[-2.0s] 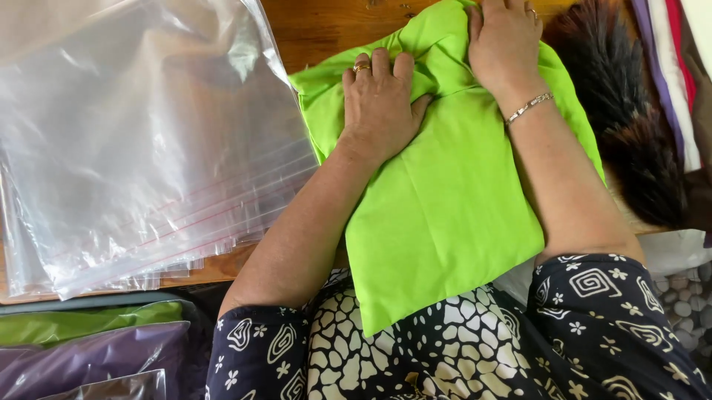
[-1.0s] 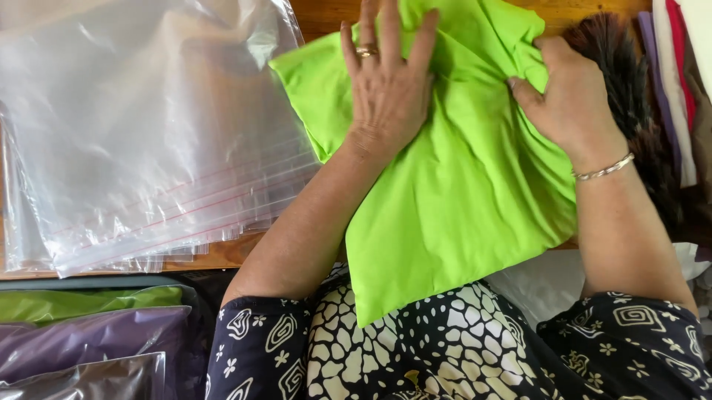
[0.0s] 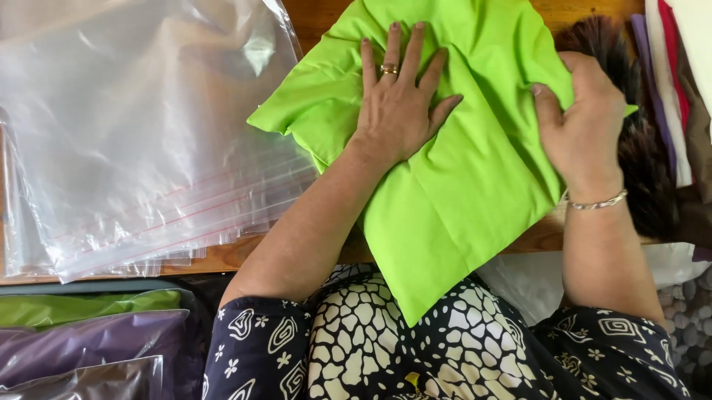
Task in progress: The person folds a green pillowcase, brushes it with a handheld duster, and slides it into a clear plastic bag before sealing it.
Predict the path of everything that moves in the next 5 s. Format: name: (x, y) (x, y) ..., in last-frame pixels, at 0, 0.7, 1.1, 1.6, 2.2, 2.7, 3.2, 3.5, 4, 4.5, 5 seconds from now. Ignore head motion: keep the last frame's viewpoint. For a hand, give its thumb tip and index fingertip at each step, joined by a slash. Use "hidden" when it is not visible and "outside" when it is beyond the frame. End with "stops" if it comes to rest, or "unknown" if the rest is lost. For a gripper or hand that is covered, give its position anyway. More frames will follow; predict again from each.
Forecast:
lime green pillow in pillowcase: (439, 128) (418, 132) (417, 135) (412, 136) (414, 137) (414, 136) (411, 141) (417, 128) (422, 121) (413, 141) (420, 135)
left hand: (461, 96)/(443, 49) (447, 96)/(428, 44) (444, 96)/(429, 46) (428, 98)/(422, 56) (439, 96)/(427, 50) (435, 97)/(425, 55) (418, 105)/(418, 71) (442, 96)/(423, 50) (424, 88)/(402, 60) (402, 140)/(411, 56) (414, 89)/(404, 81)
right hand: (536, 81)/(552, 62) (471, 93)/(476, 68) (468, 92)/(477, 81) (437, 112)/(446, 96) (449, 109)/(458, 93) (445, 120)/(456, 99) (439, 145)/(443, 120) (483, 91)/(492, 70) (504, 75)/(544, 50) (425, 184)/(446, 177) (494, 156)/(523, 127)

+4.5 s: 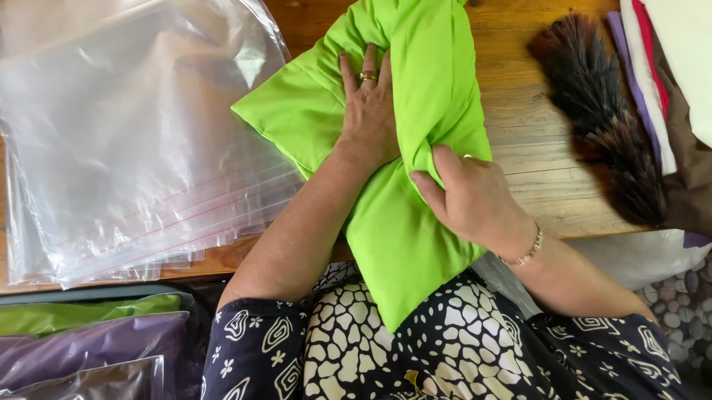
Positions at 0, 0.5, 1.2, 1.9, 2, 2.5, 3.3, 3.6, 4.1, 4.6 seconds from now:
lime green pillow in pillowcase: (400, 139) (408, 133) (402, 118) (410, 122) (410, 122) (411, 125) (404, 136) (419, 110) (400, 120) (401, 125)
left hand: (391, 139)/(395, 58) (399, 89)/(389, 82) (451, 106)/(428, 71) (444, 103)/(420, 71) (442, 102)/(420, 71) (444, 103)/(420, 72) (434, 117)/(419, 77) (433, 100)/(394, 83) (412, 106)/(399, 63) (411, 102)/(393, 60)
right hand: (413, 178)/(433, 171) (480, 149)/(507, 121) (497, 76)/(531, 41) (469, 139)/(477, 124) (468, 132)/(482, 110) (471, 130)/(481, 117) (441, 157)/(443, 168) (487, 83)/(524, 54) (431, 118)/(436, 109) (431, 117)/(441, 108)

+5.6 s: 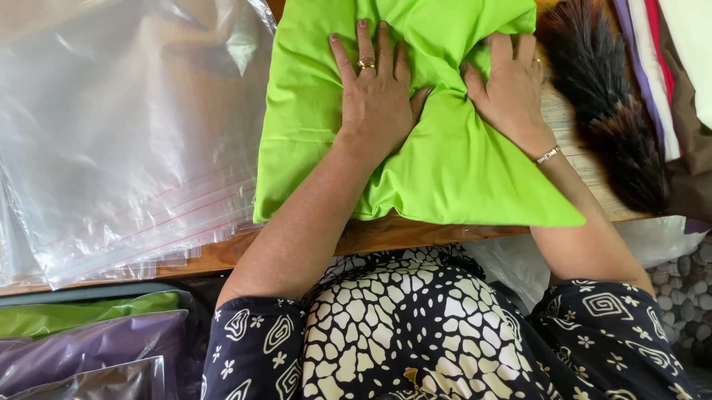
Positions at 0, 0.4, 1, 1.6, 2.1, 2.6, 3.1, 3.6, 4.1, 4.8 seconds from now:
lime green pillow in pillowcase: (409, 100) (407, 105) (405, 105) (399, 112) (410, 106) (406, 96) (401, 101) (405, 95) (405, 97) (402, 102)
left hand: (433, 86)/(404, 40) (431, 89)/(404, 50) (435, 84)/(404, 40) (393, 104)/(393, 61) (427, 60)/(395, 48) (427, 78)/(407, 39) (418, 90)/(403, 38) (434, 80)/(404, 37) (429, 78)/(402, 42) (430, 78)/(403, 44)
right hand: (468, 67)/(490, 46) (441, 87)/(466, 76) (454, 80)/(475, 73) (440, 111)/(440, 121) (484, 130)/(526, 59) (487, 87)/(479, 69) (430, 123)/(426, 113) (460, 99)/(478, 60) (461, 104)/(465, 92) (469, 103)/(475, 93)

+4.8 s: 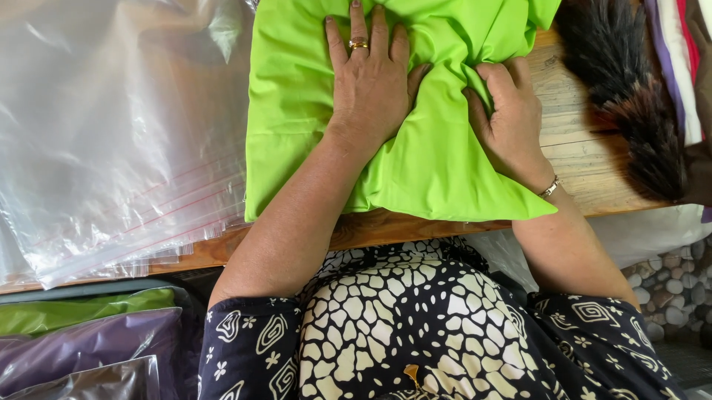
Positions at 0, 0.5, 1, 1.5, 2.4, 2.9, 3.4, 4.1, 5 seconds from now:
lime green pillow in pillowcase: (398, 89) (394, 91) (399, 106) (394, 95) (393, 103) (397, 98) (406, 95) (402, 101) (400, 104)
left hand: (428, 62)/(398, 25) (428, 64)/(399, 26) (415, 90)/(407, 48) (406, 84)/(409, 16) (423, 115)/(429, 63) (444, 96)/(399, 122) (445, 91)/(426, 34) (447, 88)/(423, 37) (449, 87)/(408, 72)
right hand: (470, 89)/(477, 77) (470, 87)/(479, 76) (430, 152)/(434, 162) (425, 93)/(436, 81) (399, 73)/(416, 85) (432, 61)/(450, 31) (489, 15)/outside (466, 20)/(478, 2) (444, 49)/(466, 33)

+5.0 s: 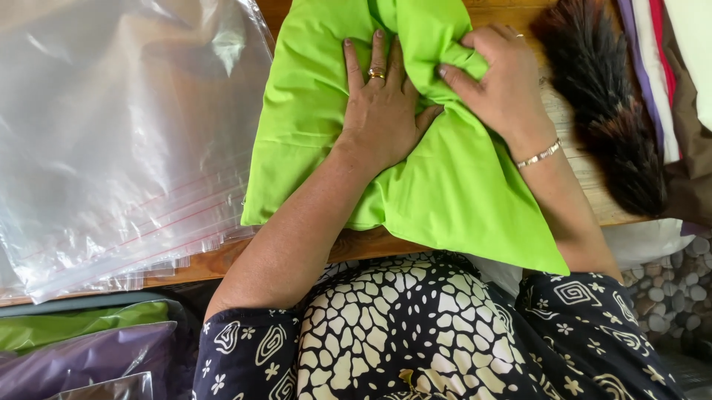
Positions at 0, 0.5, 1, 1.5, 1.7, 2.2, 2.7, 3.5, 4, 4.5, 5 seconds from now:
lime green pillow in pillowcase: (398, 120) (397, 118) (400, 118) (399, 117) (400, 119) (391, 119) (392, 117) (390, 117) (393, 115) (393, 117) (384, 122)
left hand: (446, 105)/(406, 90) (446, 104)/(418, 60) (446, 103)/(420, 56) (446, 104)/(420, 56) (445, 105)/(420, 57) (433, 105)/(435, 47) (431, 107)/(381, 78) (433, 113)/(386, 122) (443, 104)/(403, 54) (444, 102)/(405, 52) (430, 121)/(420, 46)
right hand: (441, 69)/(462, 55) (455, 57)/(472, 52) (469, 46)/(481, 40) (471, 46)/(485, 44) (470, 46)/(484, 42) (417, 91)/(440, 87) (434, 64)/(448, 61) (430, 74)/(444, 61) (459, 59)/(467, 55) (464, 55)/(471, 54) (411, 101)/(429, 110)

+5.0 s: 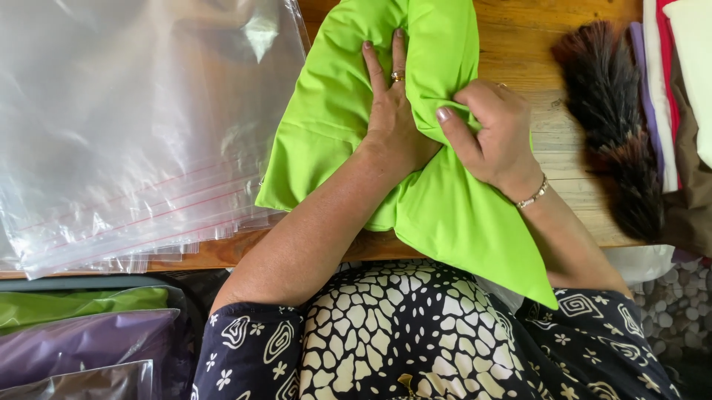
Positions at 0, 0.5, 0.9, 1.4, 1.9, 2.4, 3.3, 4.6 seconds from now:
lime green pillow in pillowcase: (409, 128) (406, 126) (428, 116) (440, 78) (394, 104) (401, 97) (415, 93) (425, 87)
left hand: (454, 131)/(452, 57) (438, 128)/(423, 58) (402, 73)/(413, 75) (487, 160)/(481, 127) (418, 75)/(397, 22) (422, 97)/(398, 26) (443, 92)/(413, 29) (448, 92)/(421, 30)
right hand: (443, 109)/(456, 119) (442, 100)/(451, 105) (512, 83)/(566, 43) (544, 55)/outside (388, 130)/(408, 125) (447, 67)/(452, 75) (485, 51)/(498, 40) (498, 49)/(524, 12)

